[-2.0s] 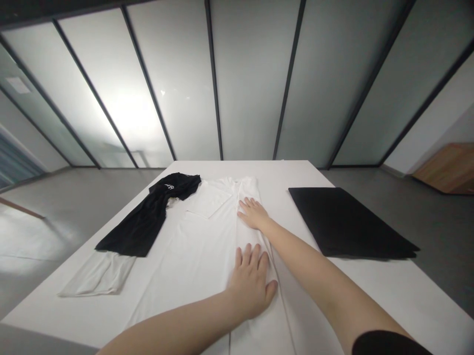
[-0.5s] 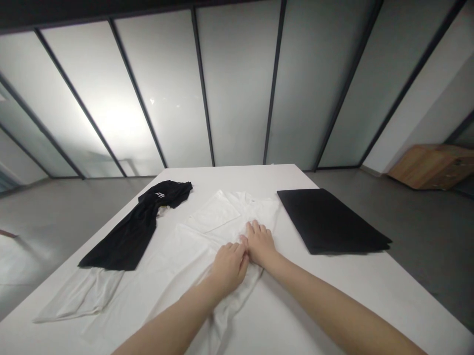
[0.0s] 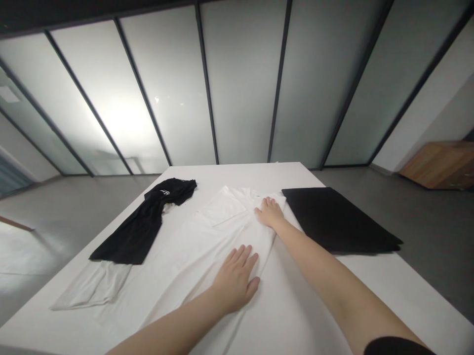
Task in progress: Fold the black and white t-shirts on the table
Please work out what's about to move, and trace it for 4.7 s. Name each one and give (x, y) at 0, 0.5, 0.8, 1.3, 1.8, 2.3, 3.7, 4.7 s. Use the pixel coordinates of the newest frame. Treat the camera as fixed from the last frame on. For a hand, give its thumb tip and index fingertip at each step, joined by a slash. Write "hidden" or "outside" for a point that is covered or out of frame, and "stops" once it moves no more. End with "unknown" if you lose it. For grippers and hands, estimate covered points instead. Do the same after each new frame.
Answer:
white t-shirt: (221, 247) (218, 248) (217, 247) (219, 246) (218, 247) (219, 246) (223, 224) (227, 220)
left hand: (258, 281)/(257, 257) (258, 278)/(259, 256) (259, 278)/(259, 256) (260, 280)/(259, 257) (262, 279)/(260, 256) (259, 285)/(254, 257) (262, 239)/(248, 220) (217, 256)/(218, 246)
right hand: (257, 209)/(265, 199) (261, 202)/(271, 194) (258, 203)/(262, 193) (258, 206)/(268, 198) (255, 207)/(264, 198) (246, 223)/(253, 213) (238, 209)/(246, 205) (246, 201)/(247, 203)

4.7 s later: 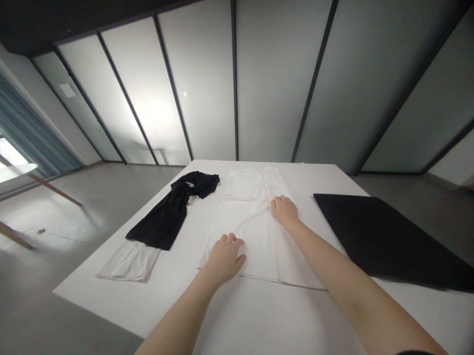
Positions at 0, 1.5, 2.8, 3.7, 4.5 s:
white t-shirt: (252, 219) (260, 224) (254, 215) (259, 227) (261, 231)
left hand: (242, 255)/(243, 245) (248, 253)/(242, 235) (245, 249)/(238, 233) (234, 242)/(230, 238) (226, 208)/(220, 201)
right hand: (273, 201)/(274, 203) (260, 225)/(268, 212) (257, 201)/(260, 199) (280, 262)/(283, 238) (285, 266)/(286, 256)

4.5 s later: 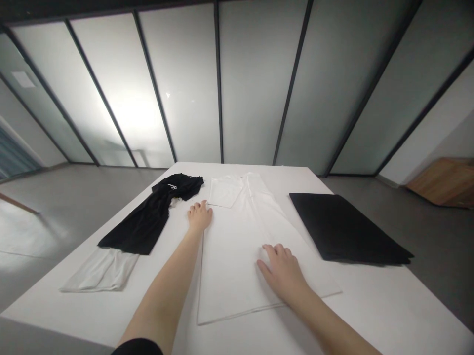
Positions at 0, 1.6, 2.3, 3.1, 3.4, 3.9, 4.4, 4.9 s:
white t-shirt: (243, 229) (243, 230) (243, 229) (238, 239) (250, 233) (250, 237) (238, 246) (239, 246)
left hand: (209, 209)/(204, 202) (212, 209)/(213, 204) (215, 200)/(216, 202) (207, 210)/(205, 208) (220, 201)/(221, 196) (233, 222)/(236, 220) unknown
right hand: (263, 260)/(264, 250) (195, 338)/(201, 317) (212, 323)/(205, 328) (220, 346)/(200, 350) (268, 323)/(253, 334) (263, 306)/(252, 300) (258, 352)/(255, 340) (271, 337)/(258, 337)

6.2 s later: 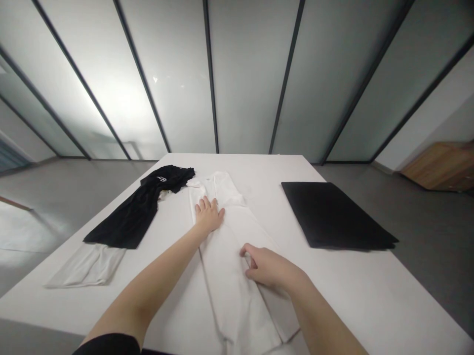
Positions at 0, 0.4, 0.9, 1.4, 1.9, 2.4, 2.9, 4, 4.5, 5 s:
white t-shirt: (231, 235) (227, 221) (228, 222) (228, 222) (228, 222) (229, 221) (227, 221) (226, 232) (226, 248) (223, 251)
left hand: (222, 210)/(214, 200) (223, 199)/(218, 191) (224, 197)/(220, 189) (224, 197)/(219, 189) (222, 194)/(214, 187) (219, 195)/(214, 188) (221, 193)/(219, 186) (228, 210)/(226, 203) (228, 239)/(231, 226) (242, 217)/(238, 207)
right hand: (253, 274)/(241, 257) (239, 266)/(232, 254) (207, 322)/(200, 304) (195, 331)/(193, 305) (206, 286)/(197, 273) (203, 316)/(194, 282) (208, 310)/(191, 310) (232, 249)/(228, 252) (239, 242)/(235, 235) (240, 244)/(235, 241)

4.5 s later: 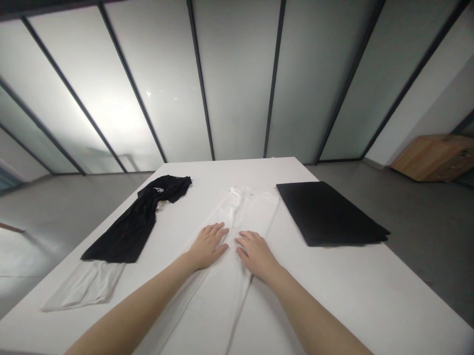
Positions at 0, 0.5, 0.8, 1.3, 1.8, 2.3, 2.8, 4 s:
white t-shirt: (226, 254) (223, 258) (224, 272) (221, 275) stops
left hand: (227, 245)/(229, 232) (239, 222)/(236, 212) (236, 243)/(238, 228) (240, 253)/(242, 237) (240, 252)/(241, 236) (240, 252)/(241, 235) (240, 252)/(241, 235) (242, 257)/(238, 235)
right hand: (238, 247)/(234, 240) (239, 249)/(234, 246) (234, 251)/(237, 262) (227, 226)/(222, 220) (249, 204)/(252, 202) (252, 194)/(254, 196) (257, 194)/(255, 193) (238, 222)/(239, 212)

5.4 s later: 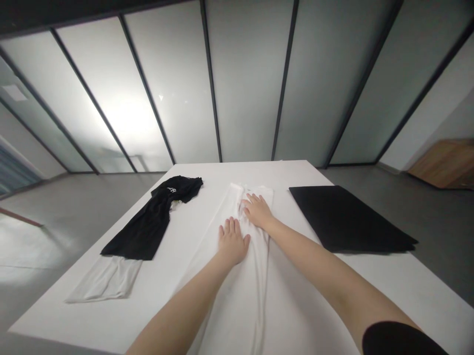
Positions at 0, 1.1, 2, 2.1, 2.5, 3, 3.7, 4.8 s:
white t-shirt: (233, 248) (236, 223) (238, 226) (239, 225) (237, 205) (237, 196) (238, 212) (240, 218)
left hand: (247, 235)/(236, 221) (236, 199)/(232, 193) (244, 257)/(236, 236) (244, 253)/(237, 233) (239, 219)/(234, 208) (239, 205)/(236, 199) (247, 242)/(239, 223) (244, 291)/(243, 290)
right hand: (244, 208)/(241, 201) (247, 239)/(246, 223) (241, 241)/(239, 227) (240, 237)/(239, 225) (239, 210)/(238, 205) (242, 200)/(240, 197) (249, 233)/(244, 225) (261, 293)/(257, 284)

